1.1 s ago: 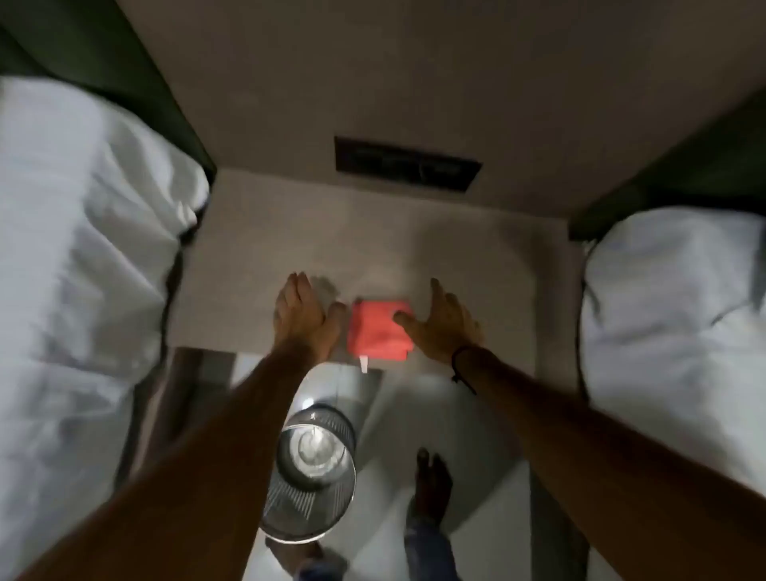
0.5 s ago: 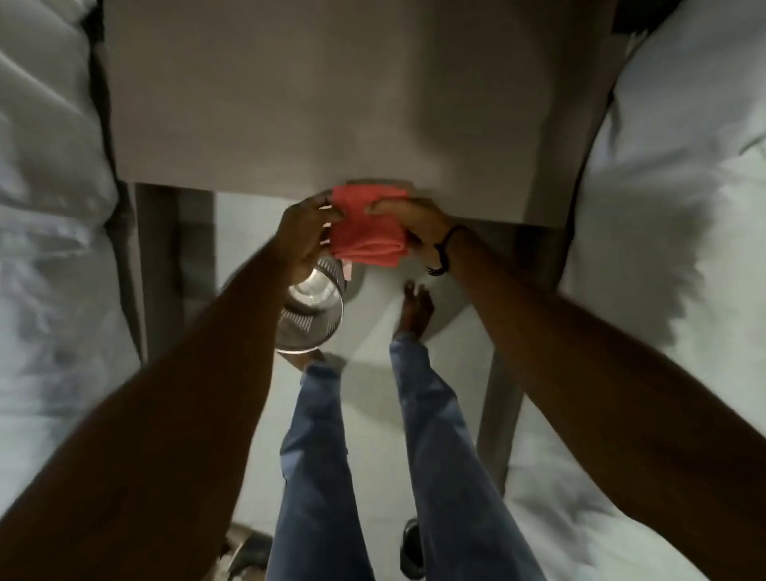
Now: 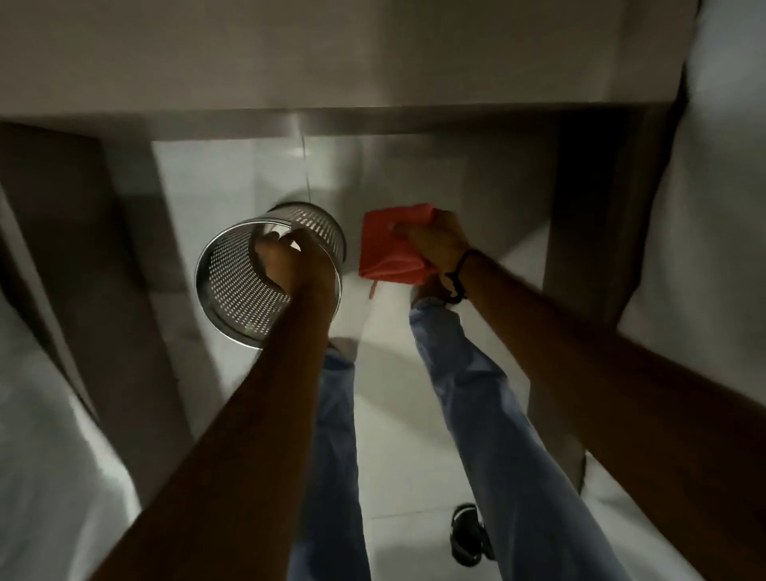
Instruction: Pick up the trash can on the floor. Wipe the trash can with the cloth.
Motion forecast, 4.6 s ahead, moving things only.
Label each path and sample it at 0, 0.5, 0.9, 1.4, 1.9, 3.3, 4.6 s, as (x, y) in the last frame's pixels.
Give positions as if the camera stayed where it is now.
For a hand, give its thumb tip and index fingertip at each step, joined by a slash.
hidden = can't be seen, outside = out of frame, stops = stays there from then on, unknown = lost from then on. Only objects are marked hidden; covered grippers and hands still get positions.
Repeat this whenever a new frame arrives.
folded red cloth: (396, 243) (401, 257) (292, 273) (231, 274) (239, 282) (236, 251) (239, 302)
perforated metal trash can: (273, 273) (273, 264) (286, 261) (267, 262) (277, 275) (247, 256) (269, 293)
left hand: (295, 235)/(282, 235) (286, 279)/(293, 272) (240, 287)/(255, 269) (162, 264)/(238, 239) (152, 260)/(234, 237) (165, 248)/(238, 233) (142, 279)/(234, 254)
right hand: (387, 231)/(399, 227) (395, 231)/(393, 232) (286, 274)/(295, 250) (225, 301)/(230, 248) (242, 319)/(238, 267) (240, 277)/(233, 229) (249, 333)/(237, 291)

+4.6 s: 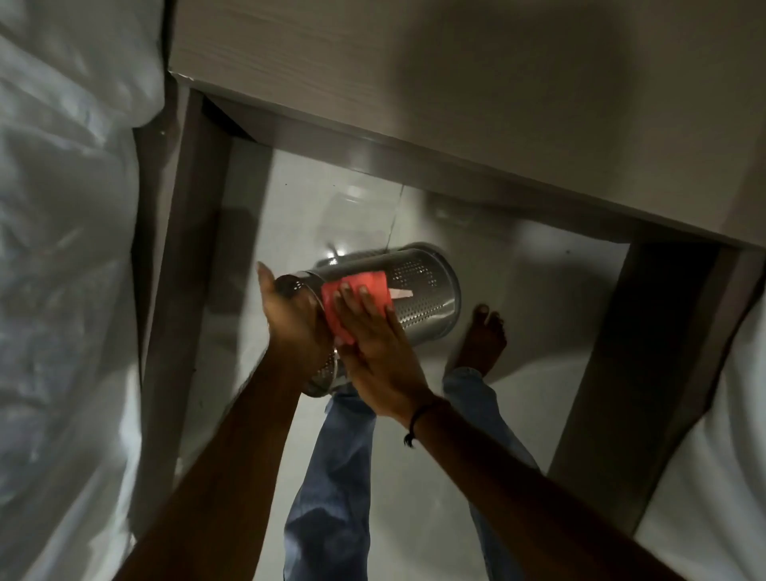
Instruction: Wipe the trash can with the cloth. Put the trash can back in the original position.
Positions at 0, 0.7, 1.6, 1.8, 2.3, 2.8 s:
folded red cloth: (356, 303) (345, 311) (347, 287) (352, 293) (405, 296) (478, 239)
perforated metal trash can: (369, 307) (358, 302) (371, 306) (367, 302) (331, 279) (336, 271)
left hand: (268, 256)/(340, 262) (253, 258)/(326, 258) (268, 261)/(335, 268) (266, 265)/(333, 262) (375, 253)/(415, 276) (444, 232)/(437, 210)
right hand: (342, 337)/(340, 295) (325, 346)/(326, 299) (327, 311)/(327, 270) (331, 321)/(331, 278) (410, 265)/(385, 273) (510, 183)/(464, 199)

